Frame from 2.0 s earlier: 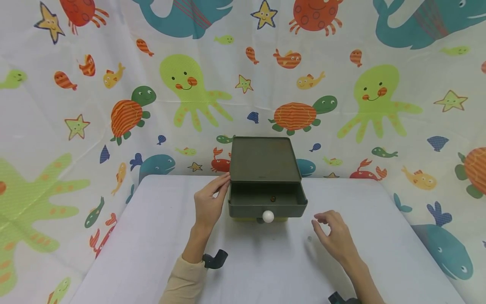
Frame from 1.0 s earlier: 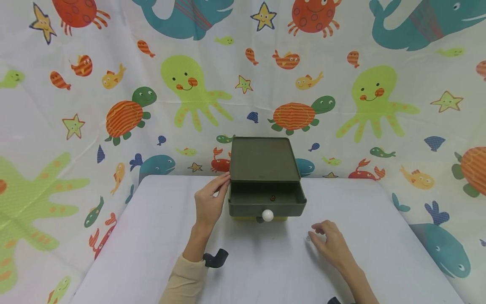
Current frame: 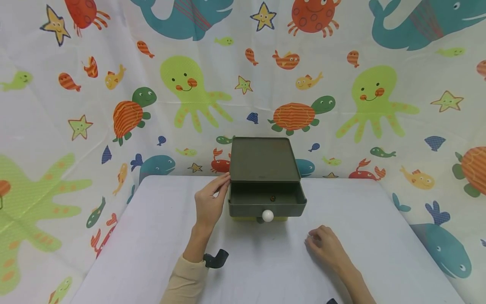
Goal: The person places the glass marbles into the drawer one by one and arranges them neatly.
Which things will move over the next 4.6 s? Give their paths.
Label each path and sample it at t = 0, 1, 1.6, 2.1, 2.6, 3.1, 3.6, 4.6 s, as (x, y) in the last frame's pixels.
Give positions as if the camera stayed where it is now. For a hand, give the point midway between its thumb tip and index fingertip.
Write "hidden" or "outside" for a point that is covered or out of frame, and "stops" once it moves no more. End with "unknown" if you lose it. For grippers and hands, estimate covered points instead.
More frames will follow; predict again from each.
small clear glass marble: hidden hidden (315, 227) (317, 223) (317, 216) (306, 200) (290, 193) (285, 191)
right hand: (306, 240) (307, 239) (309, 229) (312, 226) (312, 220) (302, 204) (289, 195) (282, 194)

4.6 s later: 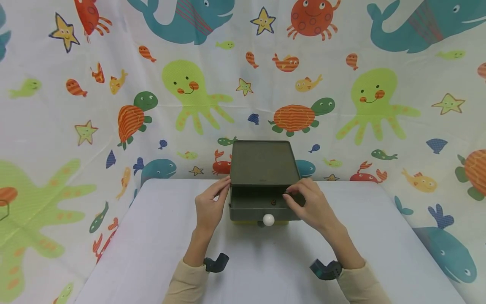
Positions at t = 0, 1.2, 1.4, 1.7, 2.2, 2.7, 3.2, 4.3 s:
small clear glass marble: (286, 194) (280, 207) (280, 207) (280, 207) (280, 207) (280, 207) (280, 207) hidden
left hand: (225, 183) (225, 185) (225, 187) (225, 189) (226, 198) (228, 206) (228, 210) (227, 204)
right hand: (282, 197) (285, 198) (287, 200) (290, 201) (298, 206) (301, 214) (301, 218) (297, 212)

